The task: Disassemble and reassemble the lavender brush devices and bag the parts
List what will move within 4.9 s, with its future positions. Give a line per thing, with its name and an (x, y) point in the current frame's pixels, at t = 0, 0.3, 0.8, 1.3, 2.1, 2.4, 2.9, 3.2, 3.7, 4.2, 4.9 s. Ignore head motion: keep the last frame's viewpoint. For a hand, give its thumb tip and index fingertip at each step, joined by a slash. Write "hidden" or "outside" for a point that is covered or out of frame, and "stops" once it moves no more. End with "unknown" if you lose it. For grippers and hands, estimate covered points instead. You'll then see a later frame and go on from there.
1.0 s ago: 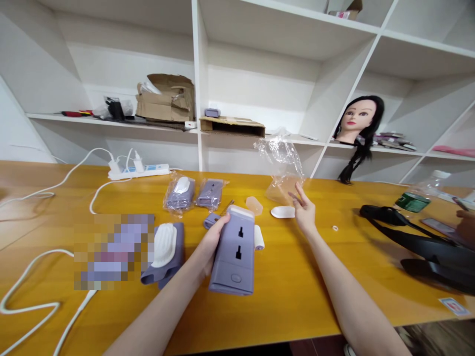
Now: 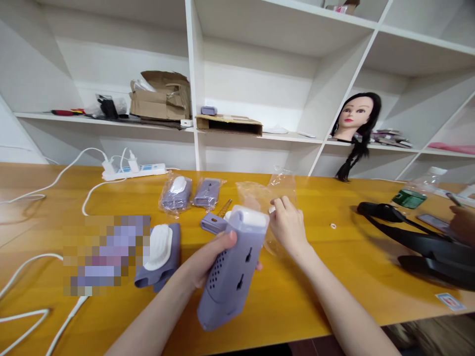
lavender brush device body: (234, 269) (236, 278) (244, 276) (240, 267) (237, 252) (236, 256) (235, 252) (254, 238) (253, 211) (242, 218) (257, 215)
clear plastic bag: (256, 201) (246, 200) (261, 203) (267, 199) (283, 196) (279, 190) (252, 189) (280, 180) (263, 187) (240, 208) (259, 211)
left hand: (240, 231)/(256, 246) (243, 241)/(258, 253) (266, 281)/(259, 234) (263, 266)/(245, 222) (250, 257)/(236, 206) (254, 255)/(238, 207) (252, 242)/(230, 210) (255, 246)/(229, 206) (251, 234)/(233, 223) (251, 249)/(229, 197) (252, 236)/(242, 208)
right hand: (277, 209)/(271, 207) (270, 209)/(268, 215) (276, 209)/(275, 215) (270, 212)/(267, 214) (256, 224)/(258, 227) (250, 235)/(246, 227) (249, 215)/(241, 212) (263, 210)/(265, 205) (254, 218)/(253, 211) (248, 237)/(245, 227) (273, 196)/(262, 201)

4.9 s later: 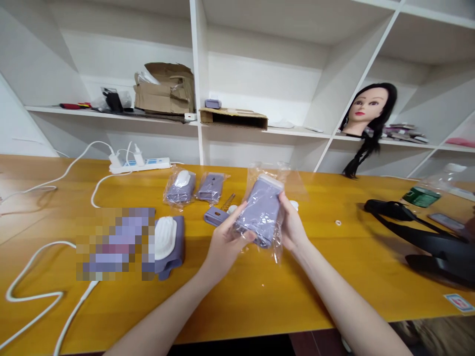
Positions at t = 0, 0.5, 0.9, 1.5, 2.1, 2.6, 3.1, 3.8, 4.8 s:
lavender brush device body: (260, 210) (247, 205) (261, 198) (282, 193) (267, 190) (241, 190) (236, 194) (231, 193) (231, 193)
clear plastic bag: (263, 206) (254, 219) (269, 213) (281, 203) (266, 199) (241, 198) (238, 199) stops
lavender end cap with spring: (216, 217) (216, 217) (216, 217) (216, 217) (215, 215) hidden hidden (240, 254) (228, 254)
left hand: (256, 231)/(246, 202) (256, 237)/(239, 201) (247, 232)/(247, 209) (267, 263)/(267, 270) (237, 231)/(233, 209) (245, 240)/(237, 241) (244, 241)/(236, 241) (244, 237)/(237, 228) (196, 226)/(194, 212)
right hand: (278, 191)/(266, 196) (256, 209)/(255, 204) (272, 202)/(274, 196) (284, 195)/(288, 191) (274, 185)/(274, 183) (248, 180)/(244, 182) (243, 184)/(240, 184) (263, 213)/(257, 208) (248, 236)/(238, 237)

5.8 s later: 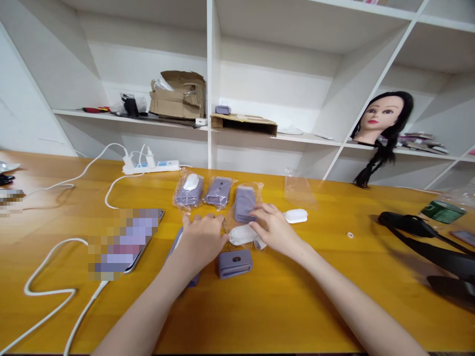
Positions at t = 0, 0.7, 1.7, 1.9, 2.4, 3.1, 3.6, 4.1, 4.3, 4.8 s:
lavender brush device body: (218, 192) (217, 189) (223, 204) (214, 202) (211, 194) (222, 197) (239, 210) (294, 211) (313, 212) (267, 220)
clear plastic bag: (219, 193) (218, 190) (223, 206) (223, 207) (226, 212) (234, 212) (244, 219) (217, 210) (220, 218) (216, 217)
left hand: (222, 231)/(218, 222) (208, 219)/(204, 215) (219, 196)/(225, 197) (207, 191)/(214, 194) (209, 195)/(210, 191) (228, 204)/(218, 188) (236, 209)/(222, 191) (205, 200)/(199, 185) (210, 205)/(204, 193) (208, 191)/(199, 180)
right hand: (252, 222)/(247, 217) (214, 208)/(210, 189) (243, 218)/(231, 203) (239, 236)/(252, 196) (258, 245)/(262, 266) (252, 234)/(248, 223) (259, 233)/(258, 234) unknown

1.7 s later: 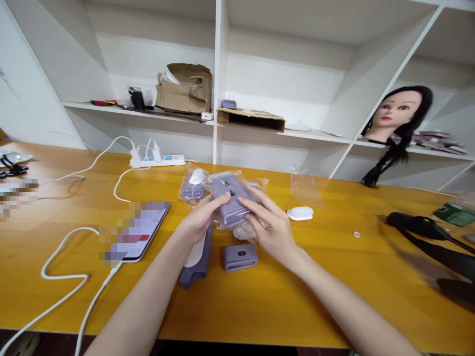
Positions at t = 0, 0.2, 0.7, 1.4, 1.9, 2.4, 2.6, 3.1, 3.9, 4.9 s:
lavender brush device body: (231, 198) (222, 196) (219, 188) (230, 191) (247, 205) (302, 208) (322, 209) (275, 216) (222, 206) (221, 202)
clear plastic bag: (231, 200) (230, 201) (233, 206) (242, 206) (251, 213) (223, 204) (226, 212) (223, 211) hidden (234, 239)
left hand: (226, 190)/(232, 191) (215, 185)/(222, 188) (217, 189)/(218, 185) (236, 198)/(226, 182) (244, 204)/(229, 185) (212, 194)/(205, 179) (216, 199)/(210, 187) (215, 185)/(206, 174) (209, 191)/(221, 187) (207, 191)/(219, 187)
right hand: (250, 213)/(239, 197) (246, 230)/(261, 191) (265, 239)/(270, 261) (260, 229)/(255, 218) (266, 228)/(265, 229) unknown

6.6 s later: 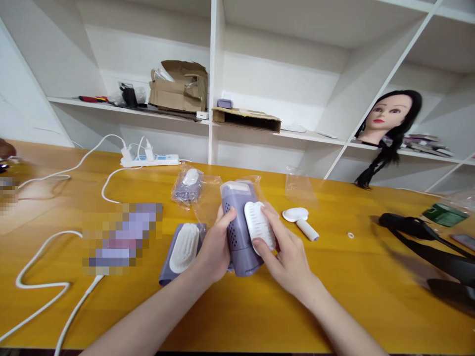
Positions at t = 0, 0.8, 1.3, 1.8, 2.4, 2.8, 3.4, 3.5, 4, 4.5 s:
lavender brush device body: (242, 229) (252, 245) (240, 228) (263, 211) (297, 241) (272, 248) (261, 236) (258, 236) (253, 248) (256, 244)
clear plastic bag: (210, 203) (210, 203) (210, 203) (217, 206) (215, 201) (213, 196) (212, 194) (211, 192) (208, 198) (217, 197)
white oval brush head: (260, 226) (266, 230) (246, 212) (267, 194) (308, 230) (267, 238) (257, 219) (254, 222) (247, 240) (251, 233)
left hand: (239, 206)/(241, 197) (250, 218)/(249, 205) (229, 203)/(239, 199) (245, 220)/(237, 195) (233, 212)/(237, 204) (227, 211)/(233, 201) (236, 208)/(238, 197) (235, 206)/(237, 196) (240, 212)/(247, 202) (243, 217)/(252, 216)
right hand: (259, 238)/(261, 207) (264, 229)/(266, 205) (275, 219)/(273, 203) (290, 211)/(287, 213) (322, 219)/(310, 216) (294, 227)/(286, 227) (281, 222)/(283, 228) (276, 224)/(276, 231) (264, 236)/(261, 212) (268, 233)/(263, 210)

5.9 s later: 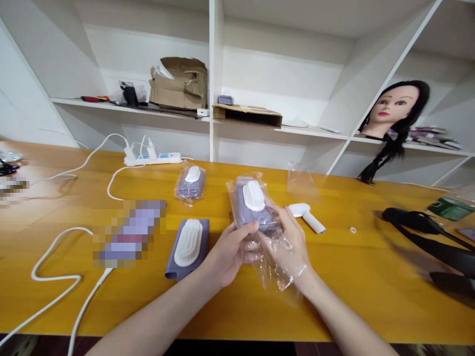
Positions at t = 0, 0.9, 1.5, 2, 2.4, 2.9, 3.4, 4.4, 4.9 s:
lavender brush device body: (253, 208) (226, 197) (219, 194) (222, 190) stops
clear plastic bag: (261, 227) (225, 201) (219, 197) stops
white oval brush head: (253, 195) (226, 183) (221, 181) stops
left hand: (259, 223)/(259, 223) (219, 193)/(225, 190) (194, 182)/(195, 173) (207, 185)/(213, 176) (216, 188)/(224, 183) (218, 190)/(227, 186) (320, 329)/(315, 288) (289, 321)/(292, 283) (276, 301)/(281, 270)
right hand: (257, 230)/(265, 204) (240, 203)/(237, 207) (227, 204)/(223, 204) (281, 195)/(281, 184) (287, 210)/(285, 211) (299, 202)/(302, 197) (295, 206)/(297, 202) (294, 206)/(290, 208) (298, 201)/(297, 212)

